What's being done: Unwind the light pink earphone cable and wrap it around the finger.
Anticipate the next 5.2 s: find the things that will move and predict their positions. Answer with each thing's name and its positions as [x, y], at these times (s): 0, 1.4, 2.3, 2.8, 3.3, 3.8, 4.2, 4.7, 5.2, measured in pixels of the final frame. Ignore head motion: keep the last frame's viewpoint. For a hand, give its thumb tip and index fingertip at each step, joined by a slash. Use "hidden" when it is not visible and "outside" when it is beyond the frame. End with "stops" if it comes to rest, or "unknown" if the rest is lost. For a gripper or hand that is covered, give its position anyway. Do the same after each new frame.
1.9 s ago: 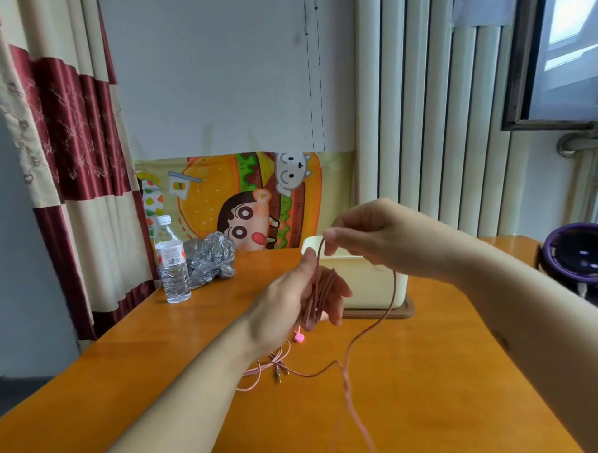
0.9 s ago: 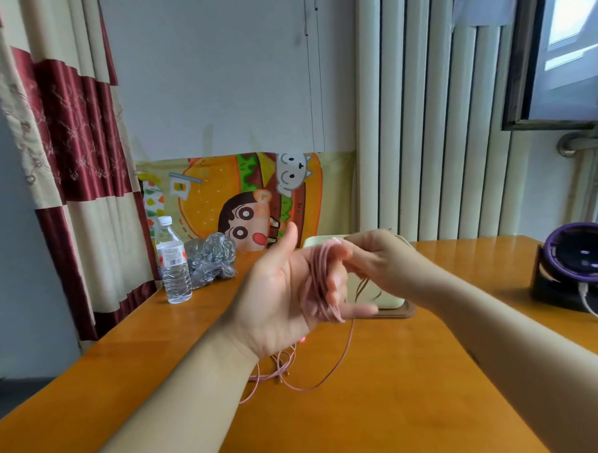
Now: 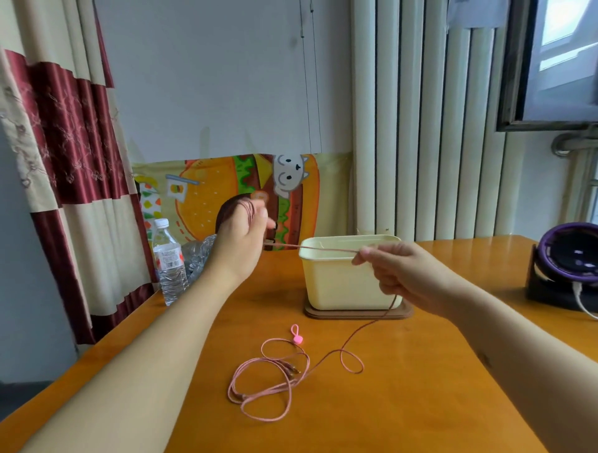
light pink earphone cable: [248, 213] [260, 261] [281, 295] [291, 312] [324, 321] [285, 286] [321, 315] [295, 251] [308, 301]
left hand: [260, 204]/[270, 212] [251, 223]/[252, 237] [281, 257]/[288, 269] [298, 267]/[304, 281] [333, 271]/[372, 293] [280, 255]/[311, 254] [308, 262]/[358, 306] [307, 248]/[328, 251] [312, 245]/[327, 260]
right hand: [358, 250]/[350, 265] [349, 249]/[346, 256] [338, 313]/[323, 275] [326, 289]/[313, 290] [319, 236]/[318, 259] [306, 315]/[306, 334] [314, 264]/[334, 276] [315, 309]/[313, 320] [332, 295]/[331, 304]

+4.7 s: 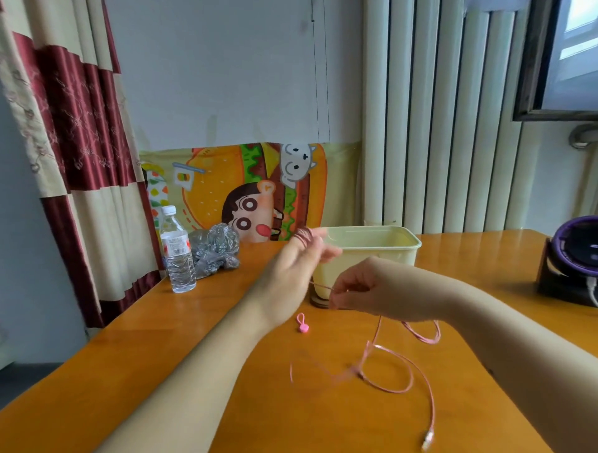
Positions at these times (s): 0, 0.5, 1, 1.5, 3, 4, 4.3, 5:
light pink earphone cable: [305, 238] [318, 288] [230, 249] [231, 264] [305, 296] [199, 278] [237, 267] [292, 257]
left hand: [317, 235]/[339, 238] [324, 231]/[339, 246] [216, 221]/[221, 212] [264, 270]/[261, 265] [318, 292]/[326, 311] [176, 254]/[186, 242] [227, 234]/[242, 231] [302, 208]/[305, 223]
right hand: [325, 296]/[322, 307] [342, 283]/[340, 292] [362, 284]/[359, 296] [407, 235]/[397, 247] [339, 260]/[349, 268] [418, 266]/[402, 253] [390, 267]/[378, 266] [340, 225]/[330, 235]

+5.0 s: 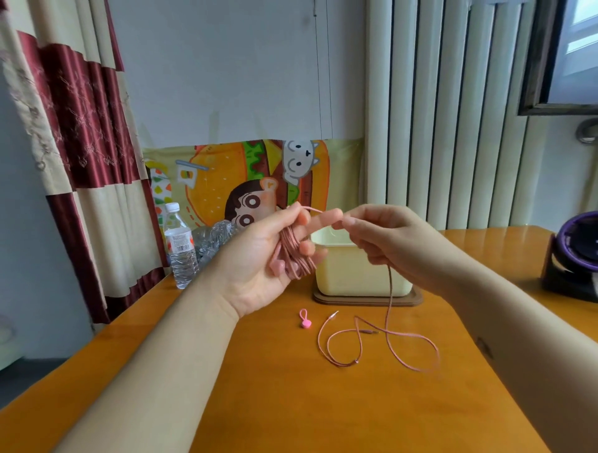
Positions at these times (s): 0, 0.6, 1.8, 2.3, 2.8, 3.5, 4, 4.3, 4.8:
light pink earphone cable: [293, 252] [293, 222] [236, 233] [305, 201] [297, 188] [283, 232] [331, 260] [322, 217] [316, 235]
left hand: [303, 203]/[307, 218] [276, 187]/[306, 176] [212, 202]/[234, 189] [281, 162]/[318, 155] [267, 149]/[303, 135] [268, 191]/[302, 197] [318, 192]/[377, 244] [297, 164]/[359, 177] [325, 183]/[352, 207]
right hand: [341, 220]/[332, 230] [307, 282]/[307, 302] [347, 259]/[356, 284] [338, 242]/[319, 230] [322, 221]/[300, 223] [312, 259]/[311, 276] [323, 204]/[344, 229] [329, 221]/[342, 248] [319, 260]/[317, 273]

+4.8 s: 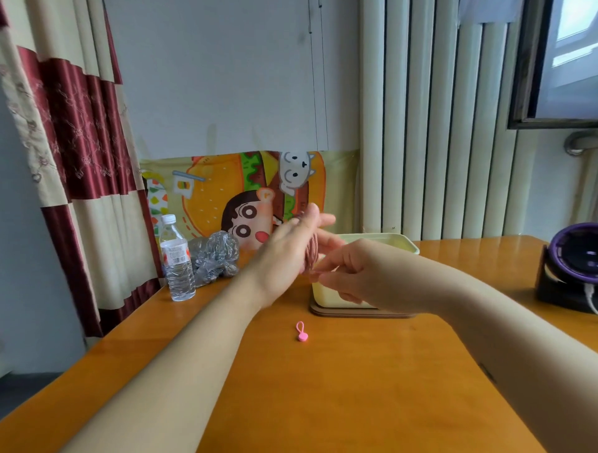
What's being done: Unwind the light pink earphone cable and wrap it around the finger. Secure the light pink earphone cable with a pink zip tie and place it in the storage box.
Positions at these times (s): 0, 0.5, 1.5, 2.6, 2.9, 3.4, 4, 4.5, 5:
light pink earphone cable: [311, 250] [332, 269] [331, 283] [339, 288] [350, 300] [340, 299] [313, 308] [260, 299] [300, 318]
bright pink cable tie: [302, 333] [302, 333] [302, 333] hidden hidden hidden hidden [300, 330] [312, 308]
left hand: [320, 200]/[347, 222] [334, 223]/[358, 281] [330, 238]/[335, 271] [331, 263]/[343, 275] [368, 289]/[372, 289] [352, 305]/[358, 317] [321, 308]/[324, 325] [268, 290]/[272, 303] [305, 313]/[315, 321]
right hand: [314, 275]/[313, 288] [336, 225]/[344, 251] [332, 266]/[338, 288] [345, 269]/[345, 290] [353, 276]/[346, 295] [345, 288]/[341, 307] [318, 290]/[318, 307] [293, 326]/[305, 337] [309, 319]/[307, 322]

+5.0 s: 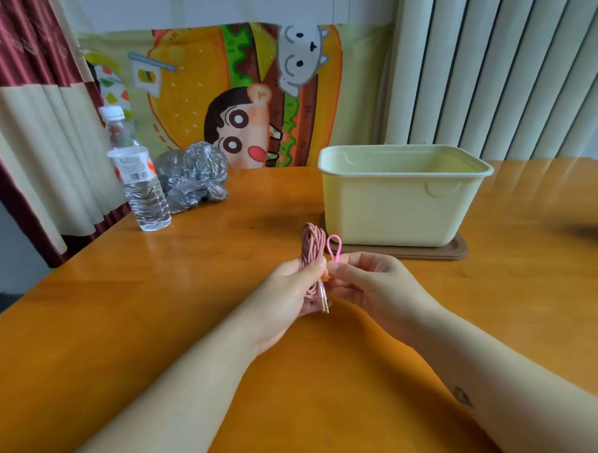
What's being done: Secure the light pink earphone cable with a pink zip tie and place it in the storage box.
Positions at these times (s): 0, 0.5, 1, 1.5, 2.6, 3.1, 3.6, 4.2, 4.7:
light pink earphone cable: [314, 263] [319, 253] [318, 264] [326, 309] [309, 268] [319, 266] [318, 316] [331, 267] [326, 248]
bright pink cable tie: [335, 252] [342, 251] [369, 249] [345, 276] [325, 265] [328, 272] [307, 318] [325, 264] [338, 261]
left hand: [323, 257]/[335, 268] [327, 251]/[331, 269] [328, 262]/[344, 271] [354, 291]/[351, 306] [292, 247]/[345, 270] [308, 250]/[339, 287] [329, 297]/[322, 345] [358, 284]/[350, 237] [328, 238]/[340, 260]
right hand: [328, 266]/[325, 272] [330, 263]/[323, 263] [364, 235]/[349, 239] [318, 265]/[312, 273] [323, 266]/[319, 264] [338, 279]/[332, 272] [334, 303]/[307, 290] [336, 266]/[324, 249] [329, 261]/[323, 262]

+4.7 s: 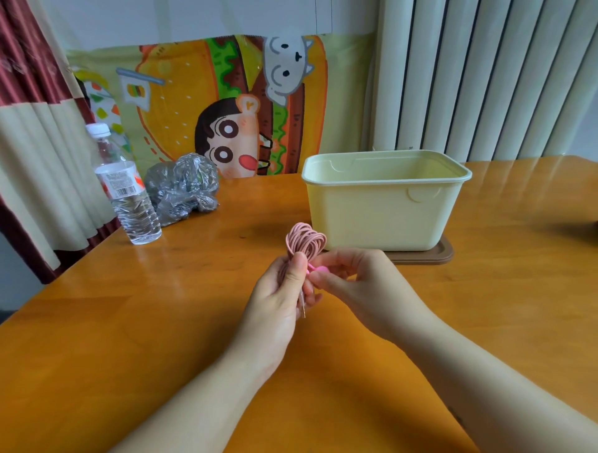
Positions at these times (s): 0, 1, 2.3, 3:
light pink earphone cable: [304, 259] [294, 279] [309, 268] [352, 175]
bright pink cable tie: [319, 271] [311, 282] [314, 270] [358, 179]
left hand: [304, 250]/[319, 270] [303, 258]/[316, 257] [313, 274]/[330, 256] [304, 184]/[312, 172]
right hand: [309, 271]/[304, 273] [306, 282]/[304, 283] [323, 262]/[324, 254] [362, 143]/[354, 128]

